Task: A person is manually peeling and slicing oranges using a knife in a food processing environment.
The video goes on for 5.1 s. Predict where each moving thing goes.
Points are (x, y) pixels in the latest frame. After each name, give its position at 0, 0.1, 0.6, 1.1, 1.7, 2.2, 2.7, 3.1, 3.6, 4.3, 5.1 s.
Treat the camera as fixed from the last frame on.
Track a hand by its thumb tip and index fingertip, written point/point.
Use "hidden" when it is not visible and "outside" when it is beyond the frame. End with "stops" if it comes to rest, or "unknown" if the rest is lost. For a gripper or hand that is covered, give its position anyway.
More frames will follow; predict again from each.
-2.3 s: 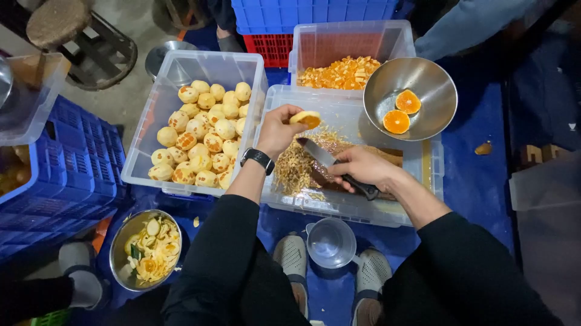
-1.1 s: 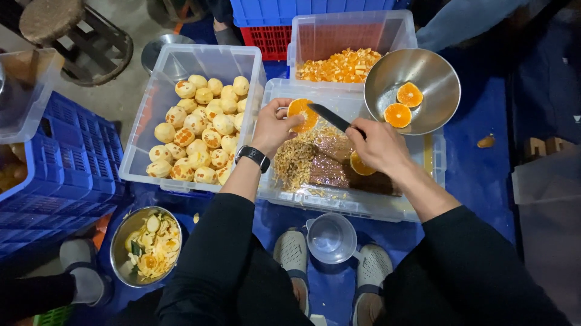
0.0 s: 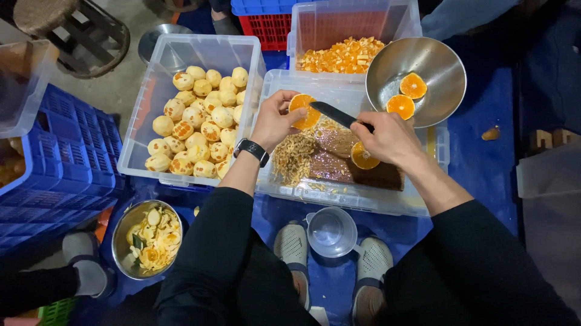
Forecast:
peeled orange half: (304, 111) (304, 111) (306, 109) (305, 111) (307, 113) (306, 114) (303, 112) (302, 112) (300, 111) (295, 106) (295, 104)
left hand: (307, 109)/(301, 97) (306, 109)/(301, 97) (307, 108)/(304, 95) (308, 111)/(304, 97) (312, 115)/(306, 101) (307, 116)/(304, 100) (303, 115)/(301, 98) (299, 114)/(299, 98) (299, 114)/(298, 99) (298, 106)/(293, 93) (304, 106)/(289, 94)
right hand: (355, 125)/(357, 136) (355, 124)/(357, 136) (354, 130)/(359, 149) (355, 120)/(358, 130) (359, 119)/(362, 127) (355, 120)/(353, 126) stops

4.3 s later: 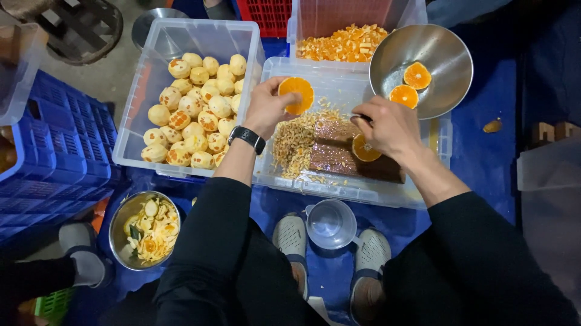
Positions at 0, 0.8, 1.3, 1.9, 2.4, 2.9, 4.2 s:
right hand: (356, 120)/(353, 115) (353, 117)/(354, 117) (350, 121)/(354, 136) (352, 113)/(353, 114) (354, 116)/(350, 113) (357, 116)/(356, 114) (350, 117)/(353, 129)

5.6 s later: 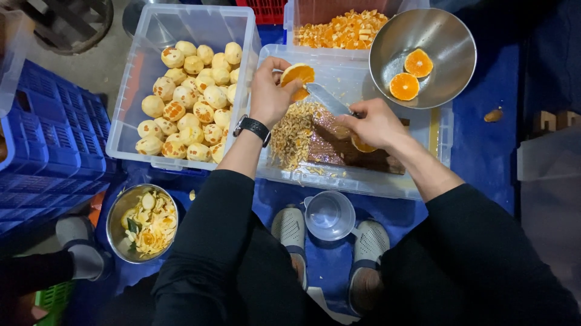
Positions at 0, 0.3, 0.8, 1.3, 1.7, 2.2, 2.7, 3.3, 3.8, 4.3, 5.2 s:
black-handled knife: (339, 109) (330, 113) (343, 123) (351, 124) (361, 132) (361, 144) (359, 147) (359, 149) (363, 150) (367, 146) (376, 137)
peeled orange half: (298, 81) (292, 74) (286, 74) (288, 90) (299, 54) hidden hidden (316, 62) hidden hidden (328, 95)
left hand: (301, 81)/(290, 70) (294, 75)/(282, 65) (290, 73)/(280, 64) (286, 91)/(285, 71) (292, 56)/(294, 34) unknown
right hand: (336, 116)/(338, 122) (333, 119)/(336, 125) (339, 128)/(342, 119) (364, 138)/(375, 132) (368, 147)/(381, 140) (368, 158)/(381, 147) (362, 165)/(371, 156) (360, 167)/(377, 165) (369, 165)/(378, 152) (370, 162)/(380, 148) (371, 138)/(371, 140)

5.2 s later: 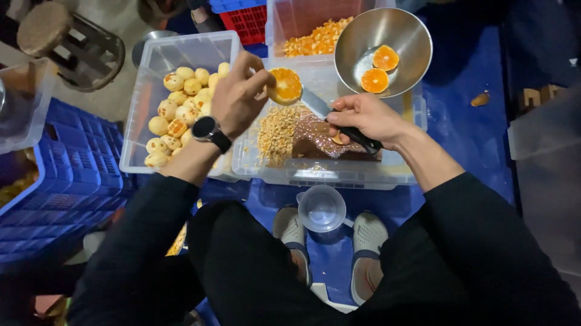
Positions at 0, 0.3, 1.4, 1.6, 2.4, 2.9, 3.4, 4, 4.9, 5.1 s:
black-handled knife: (332, 118) (330, 119) (313, 105) (319, 105) (308, 99) (303, 112) (307, 124) (296, 121) (349, 121) (379, 97)
peeled orange half: (284, 86) (285, 94) (254, 39) (254, 52) (255, 93) (263, 98) (267, 99) (263, 93) (382, 74) (382, 74)
left hand: (273, 83)/(269, 83) (273, 99)/(263, 85) (251, 38)/(244, 32) unknown
right hand: (328, 120)/(329, 122) (326, 121)/(327, 120) (316, 104)/(330, 120) (307, 119)/(328, 118) (316, 108)/(317, 110) (311, 120)/(315, 114) (307, 126)/(315, 138) (302, 127)/(308, 136) (352, 133)/(359, 125) (375, 111)/(386, 119)

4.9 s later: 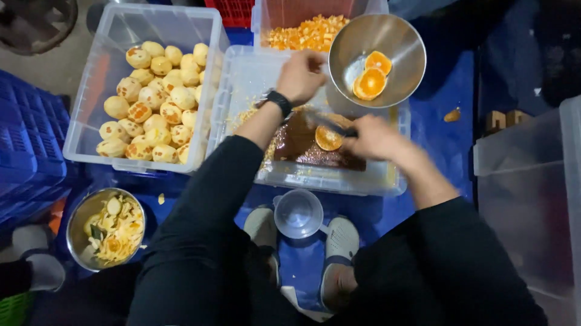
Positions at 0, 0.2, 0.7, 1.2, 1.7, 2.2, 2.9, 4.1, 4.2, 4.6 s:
black-handled knife: (340, 129) (375, 109) (363, 110) (350, 108) (303, 94) (289, 90) (293, 87) (300, 91) (300, 90) (295, 93)
peeled orange half: (329, 136) (329, 136) (333, 138) (322, 141) (257, 100) (241, 84) (250, 79) stops
left hand: (327, 78)/(324, 62) (313, 112)/(312, 93) (326, 151)/(329, 123) (321, 141)/(321, 132) (263, 102)/(253, 90) (242, 81)/(234, 79) (248, 76)/(238, 72) (252, 77)/(241, 72) stops
right hand: (343, 143)/(349, 134) (369, 123)/(379, 132) (363, 122)/(368, 127) (355, 116)/(359, 124) (313, 103)/(314, 97) (297, 94)/(300, 96) (300, 95)/(303, 94) (305, 99)/(309, 100) (307, 98)/(309, 99) (304, 99)/(305, 101)

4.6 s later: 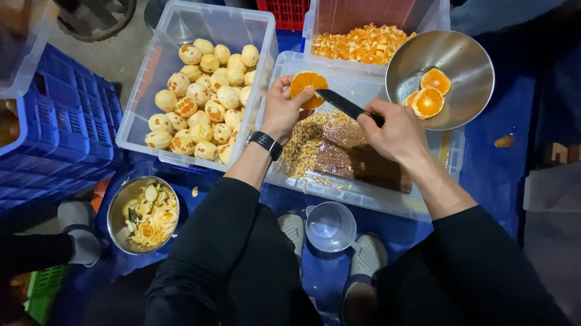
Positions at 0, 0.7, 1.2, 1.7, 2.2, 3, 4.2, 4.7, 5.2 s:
right hand: (363, 118)/(362, 120) (365, 120)/(365, 120) (363, 126)/(363, 122) (361, 124)/(361, 120) (361, 122)/(363, 121) (350, 129)/(354, 137) (348, 125)/(349, 124) (360, 122)/(360, 122) (348, 121)/(349, 121)

